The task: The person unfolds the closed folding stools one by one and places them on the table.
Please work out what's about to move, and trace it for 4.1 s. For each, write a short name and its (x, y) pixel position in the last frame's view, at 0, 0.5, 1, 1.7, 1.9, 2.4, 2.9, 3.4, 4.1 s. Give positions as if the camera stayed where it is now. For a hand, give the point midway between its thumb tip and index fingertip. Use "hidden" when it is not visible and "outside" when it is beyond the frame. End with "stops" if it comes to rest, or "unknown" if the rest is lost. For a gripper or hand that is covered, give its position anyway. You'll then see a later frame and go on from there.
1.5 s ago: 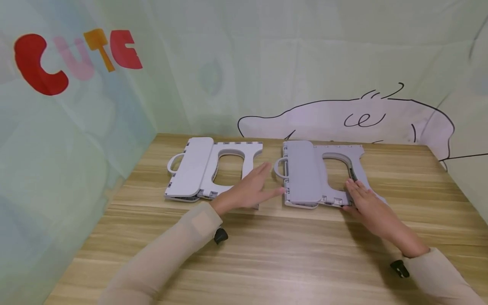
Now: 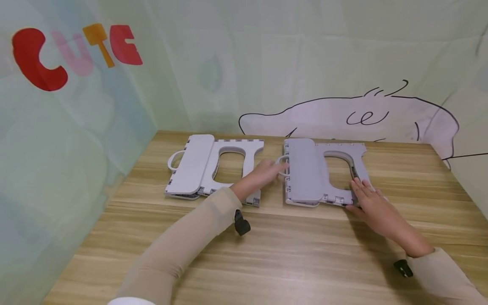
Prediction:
grey plastic folding stool: (323, 172) (323, 172) (323, 172) (324, 170) (326, 169) (329, 166) (331, 164) (335, 162) (341, 160)
left hand: (276, 168) (276, 162) (276, 161) (275, 156) (276, 153) (278, 148) (282, 144) (289, 137) (294, 132)
right hand: (337, 193) (338, 194) (339, 195) (340, 194) (341, 194) (342, 193) (347, 189) (352, 186) (358, 185)

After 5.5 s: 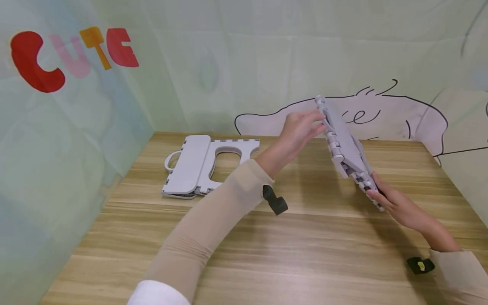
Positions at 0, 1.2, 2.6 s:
grey plastic folding stool: (348, 152) (365, 148) (382, 145)
left hand: (313, 116) (343, 102) (378, 96)
right hand: (360, 180) (367, 182) (374, 190)

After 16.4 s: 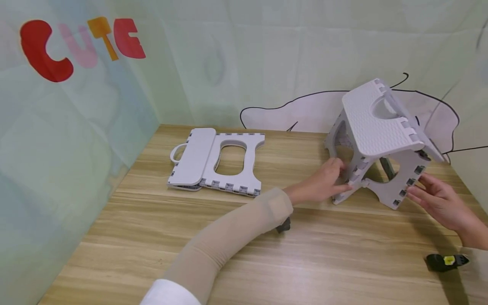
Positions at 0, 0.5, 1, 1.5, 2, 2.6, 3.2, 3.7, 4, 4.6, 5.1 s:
left hand: (337, 177) (334, 177) (335, 179) (331, 149) (336, 125) (361, 111) (371, 108) stops

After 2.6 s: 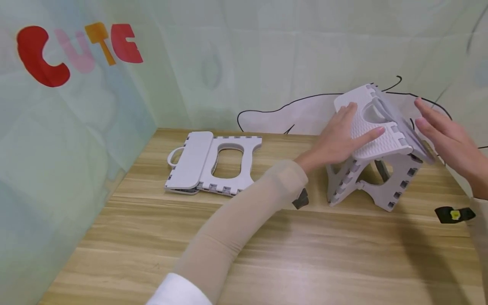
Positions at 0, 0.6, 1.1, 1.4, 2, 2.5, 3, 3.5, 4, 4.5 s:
left hand: (355, 115) (366, 111) stops
right hand: (403, 112) (386, 108) (385, 110) (384, 111) (383, 112) (381, 113) (377, 114) (374, 116) stops

